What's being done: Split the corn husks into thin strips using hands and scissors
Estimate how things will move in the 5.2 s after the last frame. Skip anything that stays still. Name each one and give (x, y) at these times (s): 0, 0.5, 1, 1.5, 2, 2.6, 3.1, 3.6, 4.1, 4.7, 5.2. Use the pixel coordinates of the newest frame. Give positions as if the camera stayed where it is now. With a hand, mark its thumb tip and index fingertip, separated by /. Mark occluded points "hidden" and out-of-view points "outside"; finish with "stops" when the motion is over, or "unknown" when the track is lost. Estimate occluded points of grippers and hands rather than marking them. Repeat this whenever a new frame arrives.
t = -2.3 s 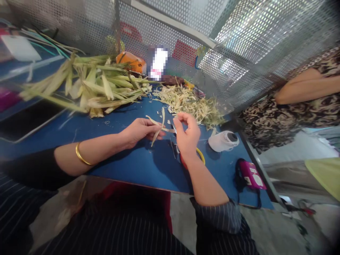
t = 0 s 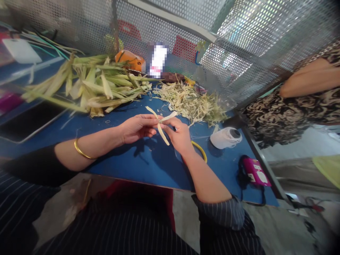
small pale corn husk piece with thin strips: (160, 122) (160, 122) (160, 125) (156, 121) (160, 139) (159, 128) (158, 127) (159, 125) (159, 124) (162, 121) (163, 122)
left hand: (160, 122)/(162, 120) (162, 120)/(163, 122) (164, 123)/(161, 126) (160, 118)/(159, 120) (166, 139)/(163, 145) (162, 124)/(161, 129) (160, 122)/(160, 127) (161, 123)/(162, 124) (161, 124)/(162, 123) (160, 125)/(163, 122) (159, 130)/(164, 126)
right hand: (161, 125)/(159, 126) (167, 123)/(162, 120) (173, 118)/(170, 119) (159, 132)/(159, 137) (161, 127)/(163, 129) (166, 124)/(165, 126) (163, 126)/(162, 128) (163, 126)/(162, 128) (160, 128)/(159, 130) (151, 135)/(145, 132) (151, 133)/(148, 134)

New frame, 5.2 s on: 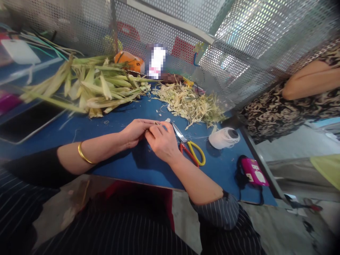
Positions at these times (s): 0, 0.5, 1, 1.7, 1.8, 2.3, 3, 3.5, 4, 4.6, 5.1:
small pale corn husk piece with thin strips: (161, 123) (158, 125) (159, 123) (158, 124) (159, 126) (161, 128) (157, 122) (156, 119) (157, 123) (159, 125) (159, 128)
left hand: (158, 130)/(163, 126) (158, 126)/(161, 123) (162, 124)/(161, 122) (161, 126)/(161, 125) (162, 130)/(162, 129) (164, 129)/(164, 131) (159, 123)/(159, 123) (159, 120)/(156, 119) (162, 122)/(154, 120) (163, 125)/(159, 123) (161, 129)/(158, 126)
right hand: (150, 134)/(146, 134) (163, 125)/(162, 126) (162, 125)/(163, 126) (161, 127)/(156, 126) (162, 125)/(159, 126) (165, 123)/(167, 128) (164, 124)/(160, 125) (159, 127)/(157, 132) (163, 124)/(162, 123) (163, 122)/(166, 125) (161, 128)/(165, 123)

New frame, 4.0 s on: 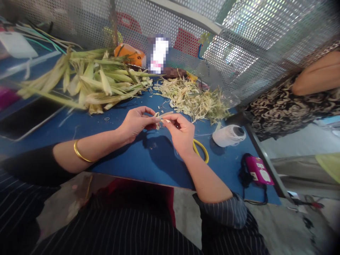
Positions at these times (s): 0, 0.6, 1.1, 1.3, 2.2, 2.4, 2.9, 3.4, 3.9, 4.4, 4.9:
small pale corn husk piece with thin strips: (159, 120) (162, 122) (161, 125) (161, 127) (161, 127) (162, 129) (162, 133) (164, 133) (165, 134) (162, 128) (163, 126)
left hand: (164, 119)/(156, 116) (165, 122)/(161, 120) (163, 126)/(160, 123) (162, 127)/(160, 124) (161, 129)/(161, 123) (159, 130)/(162, 122) (159, 133)/(163, 127) (167, 131)/(163, 131) (167, 136)/(164, 140) (166, 130)/(163, 133) (166, 128)/(164, 131)
right hand: (166, 120)/(164, 120) (166, 119)/(168, 121) (163, 125)/(168, 119) (163, 126)/(165, 120) (162, 125)/(163, 122) (162, 123)/(162, 126) (164, 126)/(164, 129) (168, 118)/(168, 123) (164, 120)/(166, 126) (167, 118)/(165, 123) (169, 120)/(169, 124)

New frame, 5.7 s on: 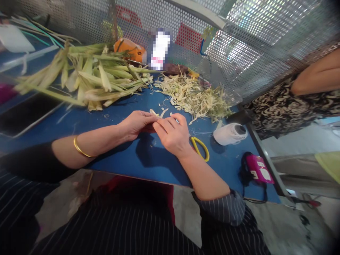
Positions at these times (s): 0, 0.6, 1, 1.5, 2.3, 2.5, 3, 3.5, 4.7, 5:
small pale corn husk piece with thin strips: (159, 116) (158, 115) (161, 116) (161, 125) (161, 121) (159, 123) (163, 132) (160, 122) (159, 117) (158, 110)
left hand: (164, 119)/(161, 122) (162, 115)/(160, 114) (164, 116)/(162, 116) (165, 126)/(164, 123) (167, 124)/(164, 124) (167, 131)/(164, 131) (168, 136)/(166, 138) (166, 117)/(163, 126) (164, 117)/(160, 122) (161, 110)/(161, 114)
right hand: (158, 125)/(154, 125) (163, 123)/(161, 119) (165, 119)/(164, 124) (166, 116)/(166, 120) (167, 117)/(166, 119) (161, 121)/(160, 120) (163, 120)/(164, 123) (171, 112)/(170, 116) (165, 120)/(166, 127) (169, 117)/(168, 119)

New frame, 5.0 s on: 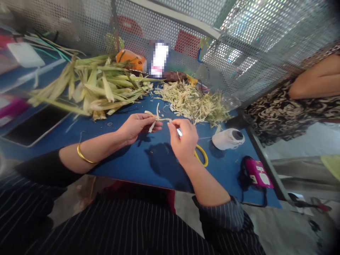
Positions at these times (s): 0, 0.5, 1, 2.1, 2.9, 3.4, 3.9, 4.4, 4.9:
small pale corn husk piece with thin strips: (157, 119) (158, 123) (162, 128) (163, 138) (163, 131) (158, 125) stops
left hand: (161, 119)/(160, 123) (162, 123)/(161, 125) (163, 127)/(164, 127) (166, 142)/(160, 147) (167, 133)/(163, 138) (165, 127)/(159, 131) (159, 121)/(160, 124) (162, 126)/(161, 128) (163, 126)/(161, 126)
right hand: (167, 126)/(167, 127) (157, 132)/(159, 140) (170, 122)/(166, 125) (163, 128)/(163, 132) (167, 124)/(168, 130) (161, 131)/(164, 138) (168, 127)/(167, 122) (156, 137)/(149, 133) (156, 137)/(151, 137)

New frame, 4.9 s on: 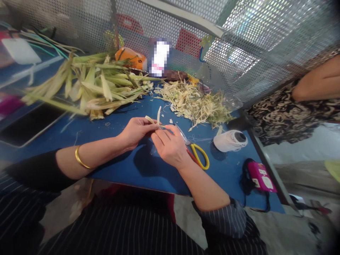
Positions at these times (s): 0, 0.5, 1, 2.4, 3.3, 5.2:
small pale corn husk piece with thin strips: (158, 123) (160, 127) (161, 134) (162, 131) (159, 122) (149, 121)
left hand: (163, 126)/(161, 127) (161, 123)/(162, 128) (166, 136)/(163, 137) (167, 131)/(164, 136) (163, 129)/(163, 128) (149, 127)/(149, 122)
right hand: (156, 138)/(150, 138) (172, 122)/(167, 125) (166, 126)/(167, 128) (171, 123)/(172, 121) (155, 140)/(150, 139) (219, 123)/(223, 122)

